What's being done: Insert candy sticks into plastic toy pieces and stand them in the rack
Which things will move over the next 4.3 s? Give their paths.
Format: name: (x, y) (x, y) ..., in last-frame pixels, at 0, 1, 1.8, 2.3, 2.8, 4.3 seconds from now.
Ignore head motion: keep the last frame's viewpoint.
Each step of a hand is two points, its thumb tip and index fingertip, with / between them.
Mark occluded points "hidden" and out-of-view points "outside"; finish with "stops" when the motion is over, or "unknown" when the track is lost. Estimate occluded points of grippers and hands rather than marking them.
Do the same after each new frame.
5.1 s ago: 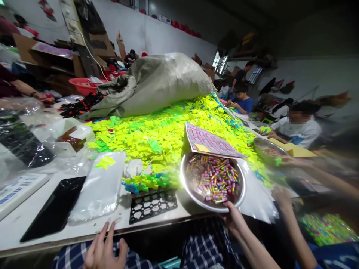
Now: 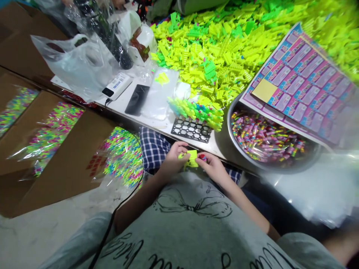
yellow plastic toy piece: (190, 158) (187, 152) (188, 150) (190, 155) hidden hidden
pink candy stick: (203, 158) (198, 163) (200, 159) (206, 165) hidden hidden
left hand: (189, 154)/(187, 145) (190, 148)/(185, 162) (193, 153)/(193, 156) (197, 159)/(196, 165) unknown
right hand: (197, 159)/(196, 159) (197, 164)/(194, 157) (200, 160)/(193, 157) (203, 166)/(198, 163) (200, 166)/(200, 165) (208, 134)/(203, 129)

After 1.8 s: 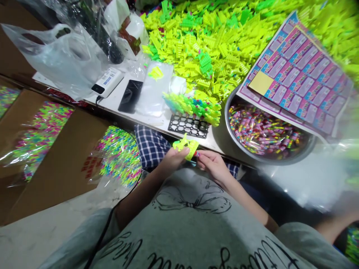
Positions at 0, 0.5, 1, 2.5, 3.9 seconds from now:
pink candy stick: (199, 155) (205, 160) hidden hidden hidden
left hand: (191, 149)/(192, 152) (196, 155)/(195, 161) unknown
right hand: (199, 156)/(192, 154) (202, 162)/(197, 159) (200, 162)/(199, 161) (206, 130)/(201, 125) (251, 120)/(248, 123)

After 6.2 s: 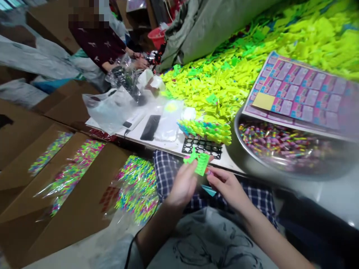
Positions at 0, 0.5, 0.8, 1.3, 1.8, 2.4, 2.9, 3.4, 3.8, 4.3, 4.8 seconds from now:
green plastic toy piece: (199, 161) (202, 164) (202, 165) (202, 164) (198, 163) (201, 165) (207, 172) (208, 174) (200, 170) (199, 160) (195, 138)
pink candy stick: (209, 172) (213, 172) (214, 174) (214, 171) (216, 168) (219, 170) (226, 173) (229, 177) (213, 176) hidden hidden
left hand: (198, 159)/(206, 156) (203, 162)/(210, 159) (204, 164)/(210, 160) (204, 163)/(210, 159) (201, 164)/(201, 158) (204, 168)/(196, 156) (213, 172)/(208, 163) (213, 176)/(203, 171) (206, 172)/(198, 163) (207, 173)/(208, 170) (205, 141)/(204, 139)
right hand: (207, 176)/(201, 169) (211, 178)/(207, 170) (213, 177)/(207, 171) (215, 176)/(208, 169) (214, 172)/(214, 166) (218, 167)/(217, 170) (224, 170)/(223, 171) (223, 175)/(223, 176) (214, 176)/(212, 174) (206, 170)/(203, 170) (226, 162)/(222, 164)

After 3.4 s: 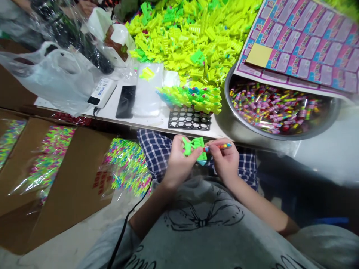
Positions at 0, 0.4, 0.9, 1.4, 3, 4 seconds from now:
green plastic toy piece: (195, 147) (186, 144) (185, 134) (179, 109) hidden hidden
pink candy stick: (217, 147) (200, 148) hidden hidden hidden hidden
left hand: (201, 148)/(190, 145) (193, 145)/(184, 137) (194, 146)/(195, 143) (191, 113)/(189, 111) (183, 121)/(186, 117) (186, 118)/(188, 119)
right hand: (211, 146)/(212, 147) (202, 149)/(200, 146) (193, 143)/(190, 144) (214, 133)/(210, 135) (202, 128)/(200, 130) (199, 120)/(201, 124)

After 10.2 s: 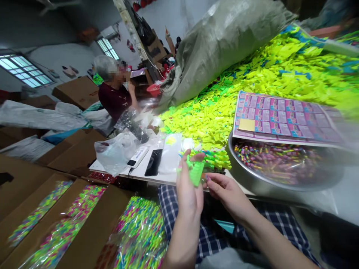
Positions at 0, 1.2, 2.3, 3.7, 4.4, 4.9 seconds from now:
green plastic toy piece: (195, 170) hidden (192, 171) (201, 173) (205, 170) (205, 173)
right hand: (207, 181)/(201, 176) (214, 184)/(206, 176) (214, 201)/(203, 195) (207, 184)/(200, 177) (210, 182)/(204, 178) (211, 185)/(206, 187)

